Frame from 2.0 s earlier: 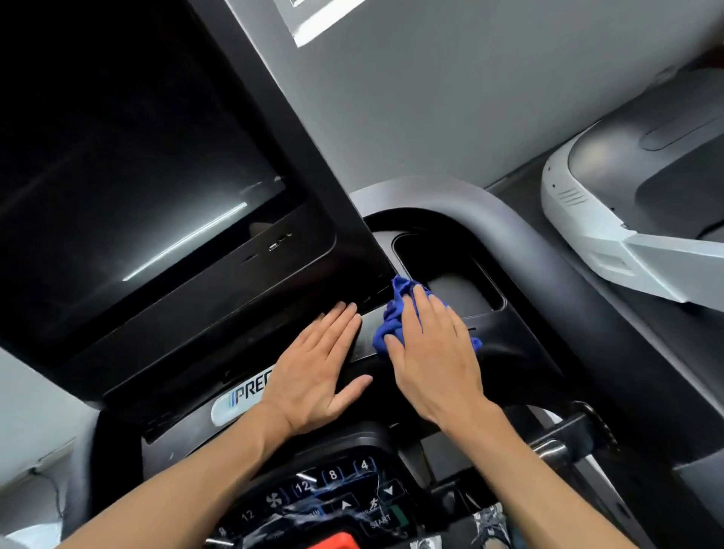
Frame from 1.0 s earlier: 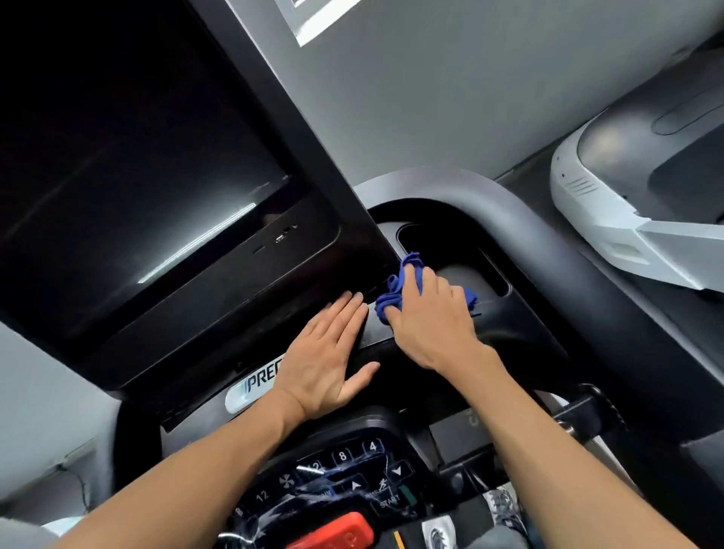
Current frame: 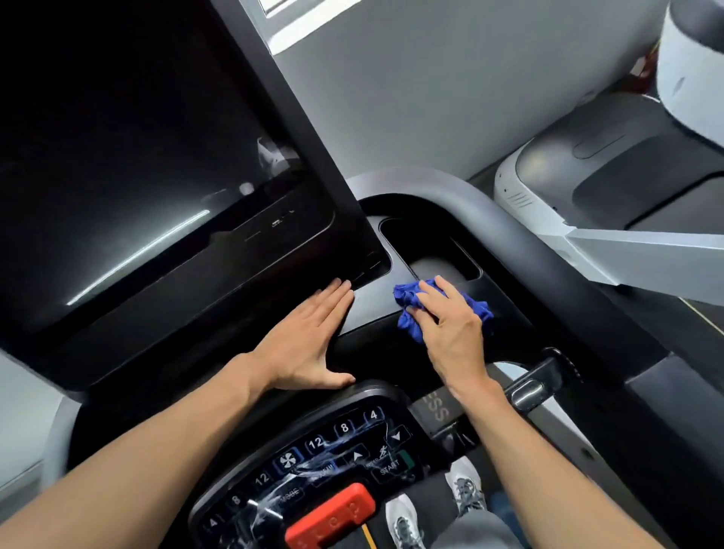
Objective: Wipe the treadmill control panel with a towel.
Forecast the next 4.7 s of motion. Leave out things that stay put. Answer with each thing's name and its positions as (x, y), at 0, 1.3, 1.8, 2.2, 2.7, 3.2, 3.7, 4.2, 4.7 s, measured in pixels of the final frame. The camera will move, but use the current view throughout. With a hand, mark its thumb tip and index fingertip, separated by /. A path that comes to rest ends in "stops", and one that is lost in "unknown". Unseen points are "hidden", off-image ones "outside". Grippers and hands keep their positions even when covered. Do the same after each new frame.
blue towel: (432, 306) (473, 294) (454, 284) (446, 284) (423, 285) (442, 303) (449, 298) (462, 315) (390, 308)
left hand: (355, 376)/(350, 287) (389, 313)/(384, 277) (393, 312)/(382, 274) (393, 313)/(381, 274) (390, 311)/(381, 274) (391, 310)/(381, 274) (390, 308)/(380, 272) (398, 307)/(385, 272) (276, 344)/(279, 321)
right hand: (415, 311)/(416, 297) (455, 286)/(461, 279) (417, 264)/(419, 283) (403, 281)/(421, 295) (427, 272)/(440, 287) (424, 325)/(425, 288) (419, 298)/(427, 279) (461, 297)/(444, 298) (396, 308)/(377, 302)

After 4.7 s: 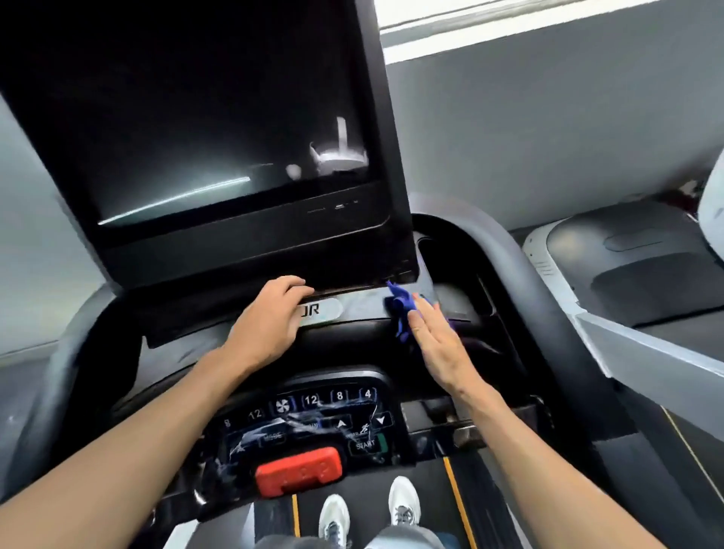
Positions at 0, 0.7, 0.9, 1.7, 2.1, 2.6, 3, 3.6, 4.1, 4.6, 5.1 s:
blue towel: (407, 310) (228, 348) (276, 335) (256, 340) (128, 394) (166, 372) (198, 352) (191, 359) (207, 346) (211, 351) (123, 397)
left hand: (299, 308)/(307, 289) (166, 387)/(184, 363) (152, 402)/(166, 372) (147, 411)/(159, 380) (118, 450)/(114, 419) (121, 449)/(112, 409) (125, 446)/(113, 411) (132, 446)/(113, 410) (133, 444)/(109, 410) (136, 449)/(114, 411) (97, 465)/(49, 441)
right hand: (413, 311)/(397, 302) (249, 363)/(220, 341) (292, 345)/(269, 335) (268, 352)/(255, 337) (127, 406)/(118, 395) (178, 385)/(159, 375) (210, 360)/(195, 345) (201, 369)/(188, 355) (221, 358)/(202, 340) (224, 360)/(205, 346) (116, 416)/(110, 398)

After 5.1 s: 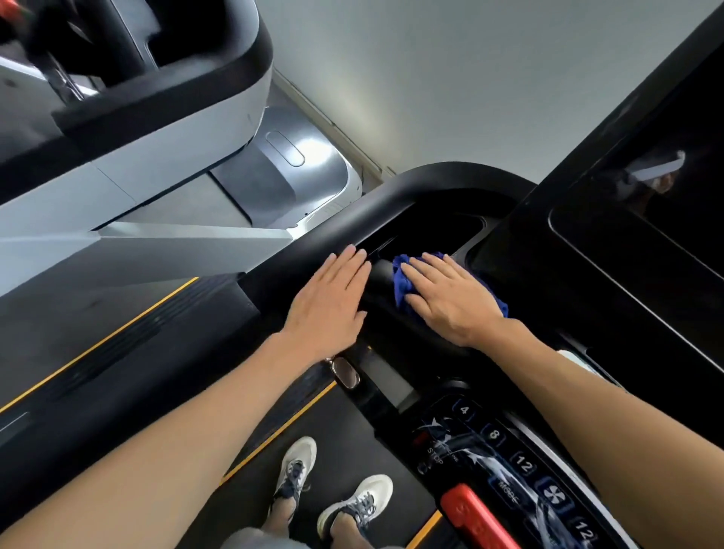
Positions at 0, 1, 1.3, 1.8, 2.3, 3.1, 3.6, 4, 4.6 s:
blue towel: (421, 281) (306, 313) (351, 270) (326, 270) (288, 267) (288, 282) (325, 262) (312, 282) (387, 301)
left hand: (368, 307)/(367, 255) (250, 353)/(276, 271) (245, 354)/(277, 272) (244, 353)/(260, 260) (197, 385)/(202, 285) (200, 325)/(223, 282) (223, 311)/(246, 273) (263, 309)/(276, 269) (299, 326)/(282, 267)
right hand: (411, 293)/(407, 264) (289, 311)/(316, 289) (342, 272)/(354, 258) (322, 271)/(331, 249) (252, 269)/(263, 254) (270, 276)/(297, 258) (313, 252)/(336, 237) (307, 287)/(330, 269) (390, 343)/(373, 327)

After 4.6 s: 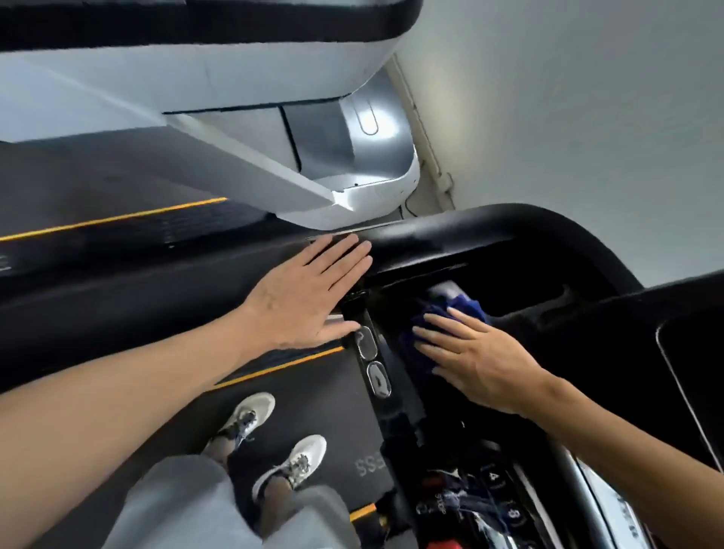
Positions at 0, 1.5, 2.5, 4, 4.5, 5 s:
blue towel: (446, 326) (459, 363) (499, 377) (378, 361) (383, 380) (385, 400)
left hand: (359, 318)/(365, 251) (342, 341)/(362, 251) (334, 344)/(365, 252) (319, 309)/(364, 257) (318, 313)/(365, 260) (316, 329)/(357, 308)
right hand: (433, 370)/(419, 345) (466, 401)/(442, 390) (527, 391)/(478, 397) (357, 373)/(375, 337) (360, 388)/(378, 355) (361, 417)/(385, 378)

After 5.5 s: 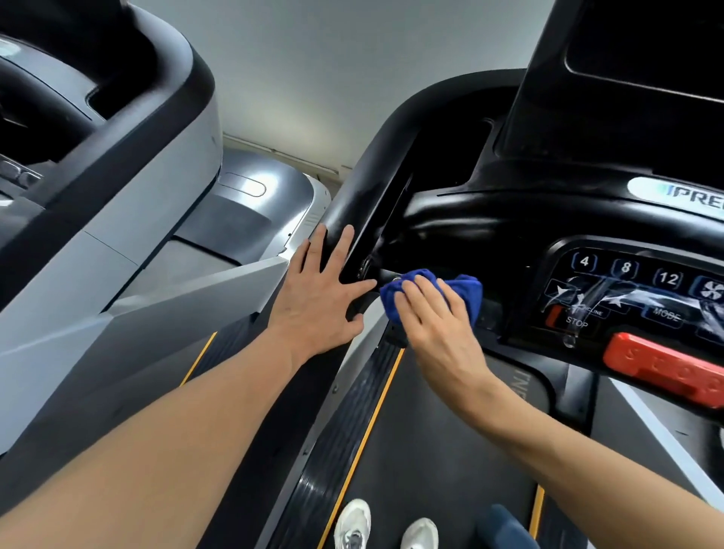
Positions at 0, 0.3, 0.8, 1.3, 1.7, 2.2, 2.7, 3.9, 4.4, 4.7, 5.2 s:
blue towel: (432, 299) (464, 330) (434, 322) (478, 312) (469, 322) (450, 322) (487, 307) (486, 334) (485, 370) (543, 398) (582, 341)
left hand: (362, 312)/(372, 281) (362, 316)/(385, 268) (368, 330)/(395, 276) (368, 334)/(399, 277) (370, 334)/(399, 279) (362, 330)/(380, 271) (362, 330)/(394, 273) (360, 325)/(384, 267) (374, 331)/(384, 267) (461, 367)/(477, 298) (501, 361)/(514, 288)
right hand: (428, 318)/(414, 289) (470, 366)/(455, 316) (421, 338)/(433, 295) (458, 357)/(478, 306) (445, 375)/(470, 313) (436, 351)/(442, 297) (477, 350)/(487, 294) (484, 382)/(485, 324) (493, 442)/(489, 348) (558, 439)/(551, 376) (615, 361)/(598, 320)

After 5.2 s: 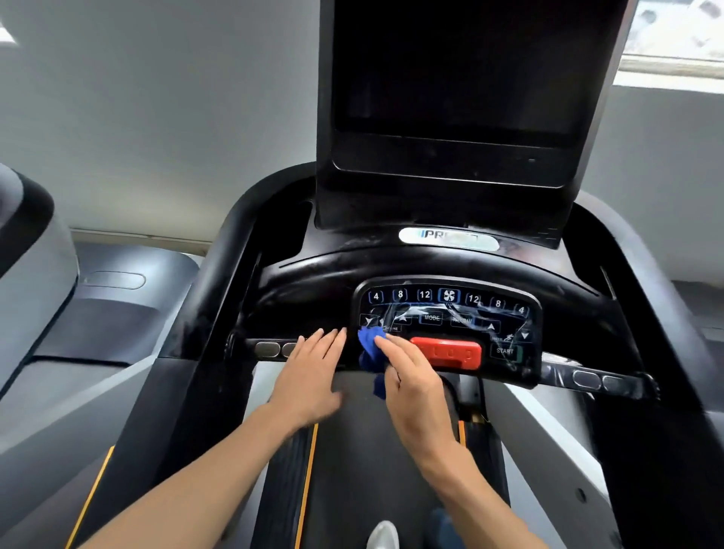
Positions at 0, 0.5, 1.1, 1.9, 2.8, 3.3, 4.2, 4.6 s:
blue towel: (376, 353) (371, 344) (394, 301) (366, 334) (381, 333) (347, 396) (370, 340) (387, 306)
left hand: (347, 384)/(342, 326) (321, 367)/(337, 318) (320, 366)/(344, 309) (320, 361)/(338, 305) (312, 371)/(342, 323) (350, 419)/(351, 378) (320, 376)/(351, 317) (311, 368)/(344, 307)
right hand: (396, 360)/(382, 336) (368, 370)/(354, 335) (395, 332)/(391, 295) (364, 366)/(361, 333) (379, 372)/(381, 332) (359, 380)/(367, 374) (377, 356)/(368, 331) (390, 317)/(392, 292)

